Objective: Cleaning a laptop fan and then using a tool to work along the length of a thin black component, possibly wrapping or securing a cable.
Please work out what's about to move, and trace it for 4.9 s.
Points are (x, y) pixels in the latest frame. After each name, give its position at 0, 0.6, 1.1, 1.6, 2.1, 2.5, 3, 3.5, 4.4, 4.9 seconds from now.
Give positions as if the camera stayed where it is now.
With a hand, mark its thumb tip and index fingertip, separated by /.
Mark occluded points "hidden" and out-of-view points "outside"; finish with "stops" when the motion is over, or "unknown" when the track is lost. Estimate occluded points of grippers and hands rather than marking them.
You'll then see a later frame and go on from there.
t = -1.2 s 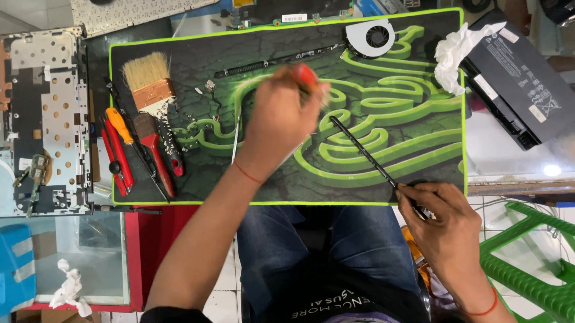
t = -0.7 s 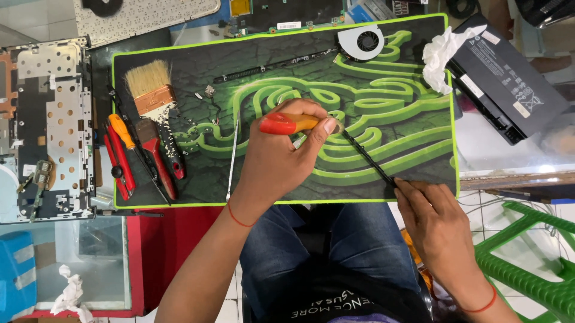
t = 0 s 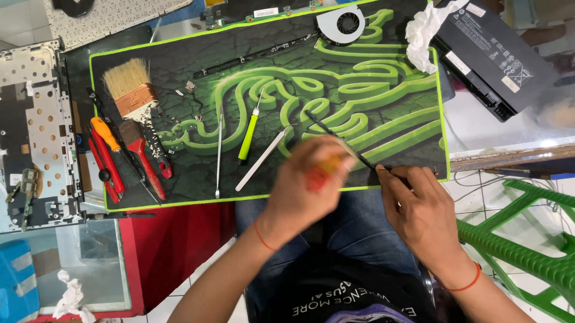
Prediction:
orange brush with red-tipped handle: (327, 169) (348, 168) (282, 92) (340, 158) (300, 107) (344, 151) (341, 134) (363, 183) (371, 209) (299, 113)
long thin black plastic strip: (358, 155) (351, 142) (357, 155) (361, 161) (359, 158) (363, 162) (363, 160) (349, 147) (352, 151) (353, 159)
left hand: (351, 163)/(344, 151) (374, 167)/(369, 160) (300, 88)/(294, 90) (367, 158)/(359, 157) (323, 103)/(315, 102) (364, 152)/(351, 152) (356, 135)/(345, 139) (387, 182)/(381, 180) (394, 207)/(387, 199) (322, 110)/(317, 112)
right hand: (384, 180)/(379, 169) (384, 173)/(383, 182) (386, 177)/(380, 176) (384, 179)/(379, 176) (383, 178)/(380, 178) (379, 181)/(383, 180) (385, 195)/(393, 174) (397, 208)/(396, 222) (394, 212)/(394, 226) (392, 213)/(391, 221)

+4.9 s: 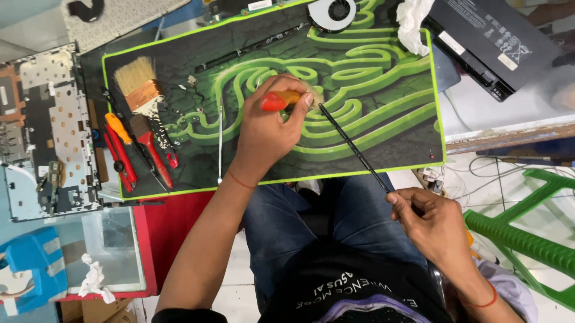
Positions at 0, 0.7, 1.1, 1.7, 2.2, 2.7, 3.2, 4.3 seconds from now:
orange brush with red-tipped handle: (287, 98) (286, 93) (315, 135) (357, 165) (312, 102) (317, 131) (347, 156) (370, 178)
long thin black plastic strip: (351, 145) (361, 153) (349, 142) (348, 131) (350, 140) (347, 138) (354, 144) (354, 148)
left hand: (309, 94)/(305, 96) (311, 93)/(303, 96) (343, 135)/(338, 132) (373, 172)/(371, 168) (329, 103)/(322, 105) (336, 124)/(329, 127) (356, 162)/(365, 137) (381, 186)/(389, 170)
right hand: (390, 198)/(390, 205) (411, 211)/(395, 211) (394, 198)/(379, 206) (394, 188)/(382, 201) (392, 194)/(384, 209) (393, 203)/(384, 209) (400, 213)/(390, 219) (400, 211)/(378, 207)

